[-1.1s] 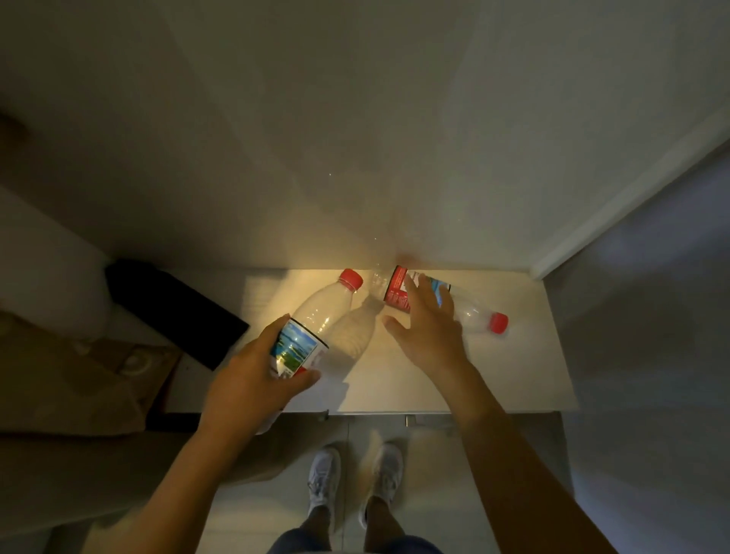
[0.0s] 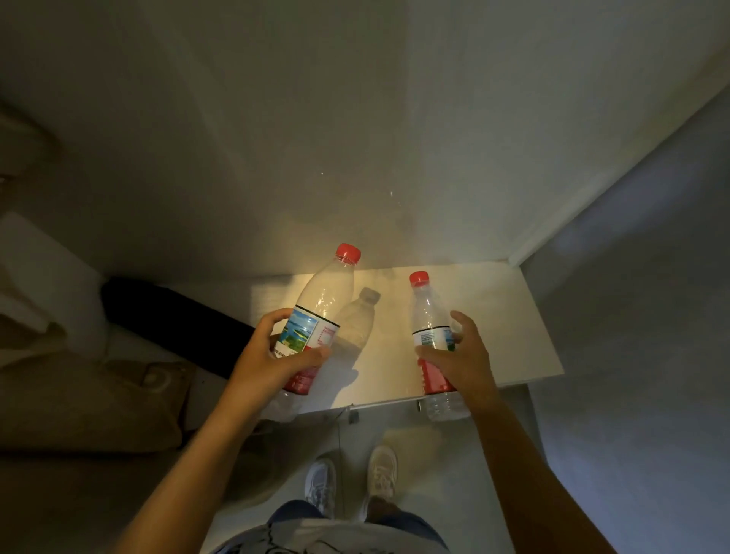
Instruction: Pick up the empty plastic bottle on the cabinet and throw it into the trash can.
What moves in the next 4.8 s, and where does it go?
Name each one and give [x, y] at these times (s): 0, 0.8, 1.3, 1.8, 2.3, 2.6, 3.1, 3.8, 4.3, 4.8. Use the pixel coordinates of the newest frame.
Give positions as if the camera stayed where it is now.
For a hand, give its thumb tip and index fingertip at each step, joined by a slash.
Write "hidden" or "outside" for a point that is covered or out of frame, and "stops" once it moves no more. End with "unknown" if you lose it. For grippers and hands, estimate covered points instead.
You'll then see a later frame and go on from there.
clear plastic bottle with red cap: [311, 329] [217, 382] outside hidden hidden hidden hidden hidden hidden hidden
clear plastic bottle with red cap: [435, 346] [370, 315] [350, 511] hidden hidden hidden hidden hidden hidden hidden
left hand: [324, 347]/[301, 310] [271, 430]/[159, 362] outside unknown
right hand: [419, 344]/[449, 314] [365, 343]/[373, 248] [352, 537]/[307, 452] unknown

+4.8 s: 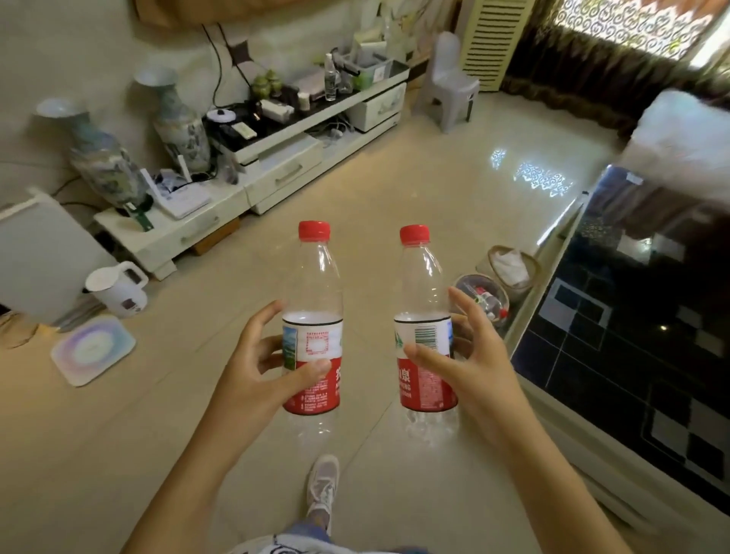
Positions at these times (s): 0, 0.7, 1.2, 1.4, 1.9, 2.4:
clear plastic bottle with red cap: [313, 331] [446, 106] [514, 85] [542, 88] [538, 121] [519, 214]
clear plastic bottle with red cap: [424, 331] [495, 122] [546, 109] [562, 112] [550, 133] [508, 228]
left hand: [333, 373]/[288, 299] [450, 119]/[434, 91] [509, 90]/[510, 80] [535, 91]/[545, 84] [525, 119]/[546, 123] [509, 212]/[524, 214]
right hand: [408, 347]/[451, 286] [485, 128]/[517, 100] [536, 108]/[567, 101] [552, 109]/[587, 108] [540, 130]/[571, 135] [501, 221]/[519, 237]

